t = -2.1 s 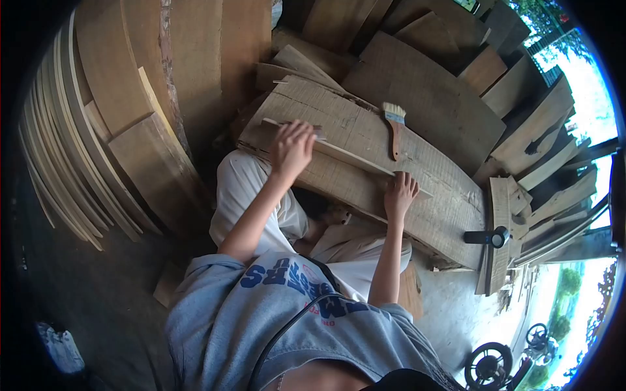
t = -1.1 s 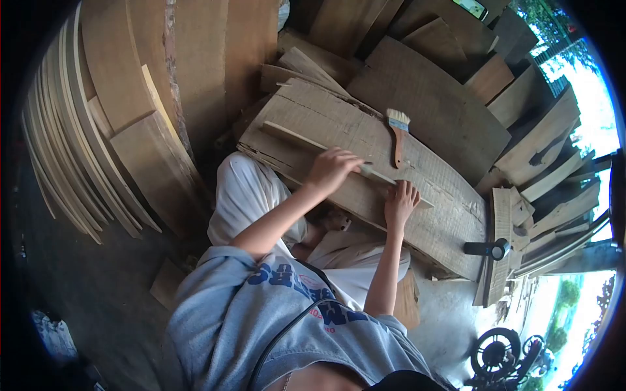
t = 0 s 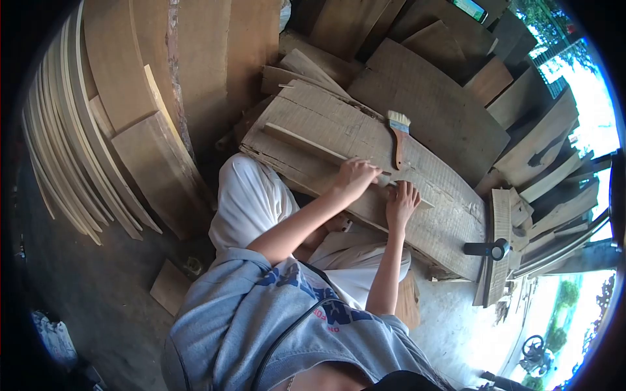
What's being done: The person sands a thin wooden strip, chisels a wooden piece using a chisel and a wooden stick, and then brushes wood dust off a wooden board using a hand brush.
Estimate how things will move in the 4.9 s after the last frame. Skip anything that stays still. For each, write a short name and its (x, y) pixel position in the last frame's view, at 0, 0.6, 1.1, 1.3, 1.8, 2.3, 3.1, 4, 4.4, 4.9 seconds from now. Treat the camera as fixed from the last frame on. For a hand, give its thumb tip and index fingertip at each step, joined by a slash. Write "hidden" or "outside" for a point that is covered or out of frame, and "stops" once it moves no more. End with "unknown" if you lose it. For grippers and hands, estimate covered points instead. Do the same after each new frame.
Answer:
thin curved wooden strip: (344, 162) (351, 166) (351, 167) (348, 163) (354, 167) (356, 169) (371, 174) (375, 176) (367, 174) (360, 171)
small piece of sandpaper: (382, 179) (366, 171) (363, 169) (380, 176) (387, 180) (358, 164) (349, 321) hidden hidden hidden
wooden-handled chisel: hidden hidden hidden hidden hidden hidden hidden (342, 327) (346, 328) (401, 329)
left hand: (374, 177)/(379, 170) (358, 166)/(361, 163) (355, 167)/(359, 164) (373, 177)/(374, 170) (343, 165)/(337, 158) (344, 164)/(339, 156) (345, 166)/(338, 155) (346, 168)/(337, 153) (347, 169)/(341, 157) (344, 167)/(342, 158)
right hand: (393, 187)/(399, 184) (392, 187)/(398, 183) (391, 187)/(397, 183) (386, 182)/(398, 168) (398, 187)/(397, 177) (367, 172)/(368, 162) (358, 328)/(357, 326) (325, 325)/(323, 332) (340, 324)/(328, 327) (378, 336)/(371, 338)

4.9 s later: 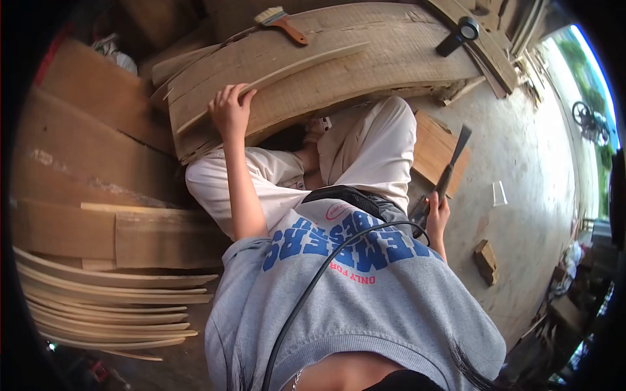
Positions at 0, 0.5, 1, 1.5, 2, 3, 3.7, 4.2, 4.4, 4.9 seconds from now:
thin curved wooden strip: (269, 78) (171, 99) (284, 122) (375, 119) (439, 91) (500, 159) (376, 125) (455, 133) (473, 182) (382, 110)
wooden-handled chisel: (449, 169) (284, 92) (263, 93) (263, 93) (287, 102) (302, 108) (301, 103) (304, 117) (297, 100) (292, 88)
left hand: (254, 90)/(246, 86) (161, 149)/(157, 151) (260, 131)/(256, 123) (289, 134)/(293, 109) (322, 131)/(316, 119) (339, 108)/(332, 106) (333, 111)/(327, 103) (345, 131)/(336, 132) (334, 106)/(319, 103) (323, 93)/(315, 90)
right hand: (435, 192)/(432, 198) (305, 120)/(320, 121) (388, 50)/(342, 72) (412, 156)/(394, 139) (443, 142)/(432, 135) (422, 192)/(435, 188) (412, 183)/(419, 178) (419, 180)/(422, 182) (414, 180)/(420, 182) (403, 170)/(407, 158)

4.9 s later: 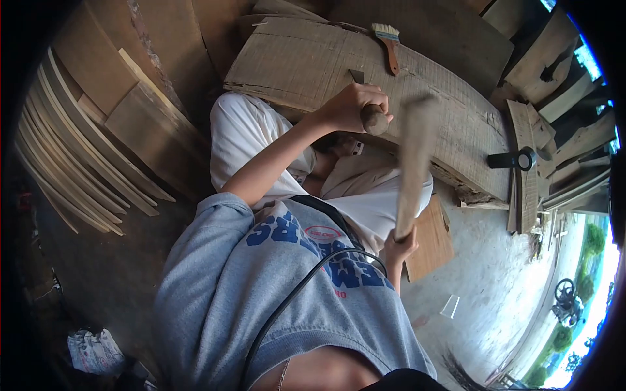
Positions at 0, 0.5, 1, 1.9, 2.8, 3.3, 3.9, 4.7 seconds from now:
thin curved wooden strip: (413, 171) (391, 173) (437, 183) (382, 234) (461, 204) (480, 256) (458, 283) (456, 271)
wooden-handled chisel: (365, 98) (364, 95) (360, 130) (353, 112) (381, 149) (429, 152) (430, 150) (437, 131)
left hand: (384, 121)/(380, 113) (387, 127)/(378, 119) (378, 172)/(372, 164) (374, 134)/(366, 131) (404, 182)/(393, 169) (443, 181)/(437, 173) (437, 176)/(434, 171) (442, 157)/(440, 152)
right hand: (394, 229)/(403, 223) (390, 229)/(400, 223) (397, 240)/(406, 242) (390, 248)/(399, 251) (410, 238)/(413, 241) (422, 266)/(415, 263) (406, 264)/(404, 267) (411, 240)/(406, 241)

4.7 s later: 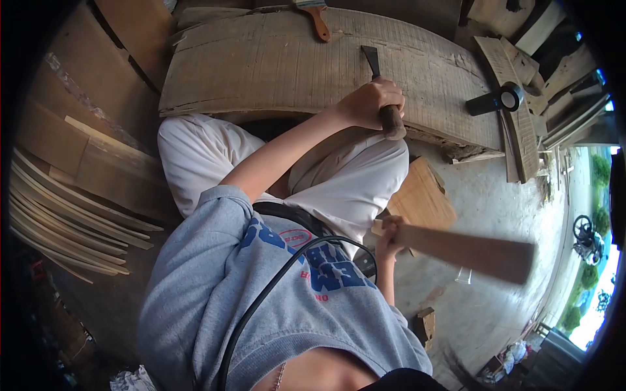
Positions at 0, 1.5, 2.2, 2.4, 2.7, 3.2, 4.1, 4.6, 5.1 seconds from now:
thin curved wooden strip: (450, 247) (387, 222) (429, 244) (389, 185) (372, 174) (450, 206) (419, 307) (408, 236) (395, 193)
wooden-handled chisel: (380, 88) (373, 141) (371, 109) (372, 93) (373, 77) (382, 82) (382, 136) (381, 105) (380, 84)
left hand: (399, 117)/(394, 113) (386, 176)/(382, 172) (386, 146)/(380, 142) (387, 127)/(382, 123) (387, 110)/(383, 106) (403, 112)/(395, 107) (401, 167)/(395, 164) (399, 138)/(392, 134) (398, 118)/(392, 113)
right hand: (389, 220)/(384, 222) (369, 261)/(373, 255) (376, 247)/(378, 249) (371, 235)/(372, 233) (367, 224)/(371, 220) (395, 225)/(393, 227) (363, 270)/(366, 266) (375, 252)/(375, 255) (373, 233)/(377, 233)

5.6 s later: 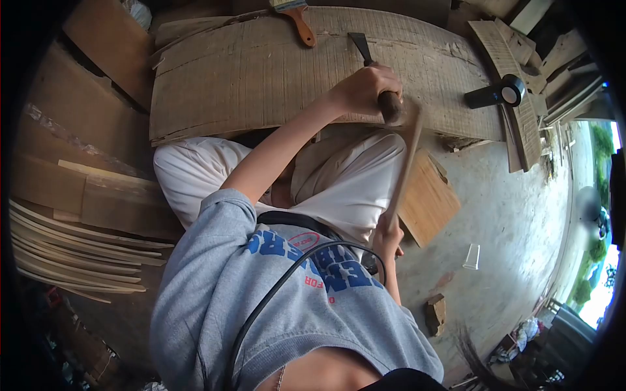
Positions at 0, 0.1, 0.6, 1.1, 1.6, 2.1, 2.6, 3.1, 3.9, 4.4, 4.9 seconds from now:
thin curved wooden strip: (403, 171) (415, 173) (435, 172) (418, 166) (413, 156) (364, 144) (364, 140) (364, 138) (365, 138) (363, 137) (360, 137)
wooden-handled chisel: (375, 73) (367, 65) (345, 153) (283, 168) (270, 157) (267, 95) (263, 83) (262, 70) (262, 97) (255, 68) (239, 78)
left hand: (395, 102)/(389, 99) (390, 94)/(383, 91) (365, 194)/(359, 183) (305, 183)/(293, 186) (297, 191)/(288, 187) (292, 127)/(282, 120) (287, 109)/(276, 105) (286, 93)/(274, 87) (287, 129)/(276, 123) (281, 93)/(269, 86) (264, 102)/(252, 96)
right hand: (381, 217)/(382, 218) (388, 217)/(387, 218) (396, 216)/(393, 216) (383, 220)/(383, 218) (380, 212)/(379, 212) (360, 201)/(363, 202) (360, 196)/(364, 197) stops

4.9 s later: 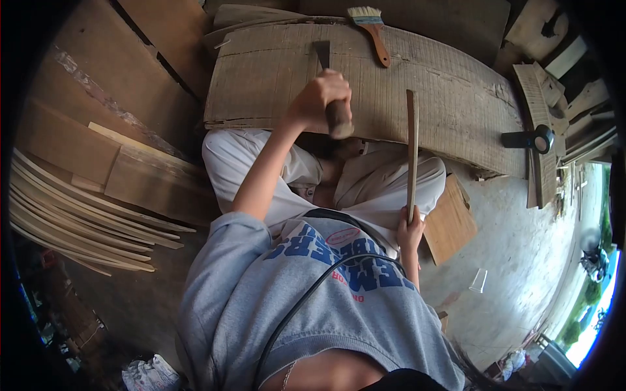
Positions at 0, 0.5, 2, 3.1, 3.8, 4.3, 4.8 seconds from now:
wooden-handled chisel: (330, 84) (321, 106) (317, 70) (319, 59) (313, 80) (317, 77) (319, 67)
left hand: (350, 113)/(341, 106) (342, 137)/(333, 131) (340, 98)/(330, 87) (342, 85)/(332, 73) (336, 107)/(327, 97) (338, 105)/(331, 95) (342, 93)/(333, 84)

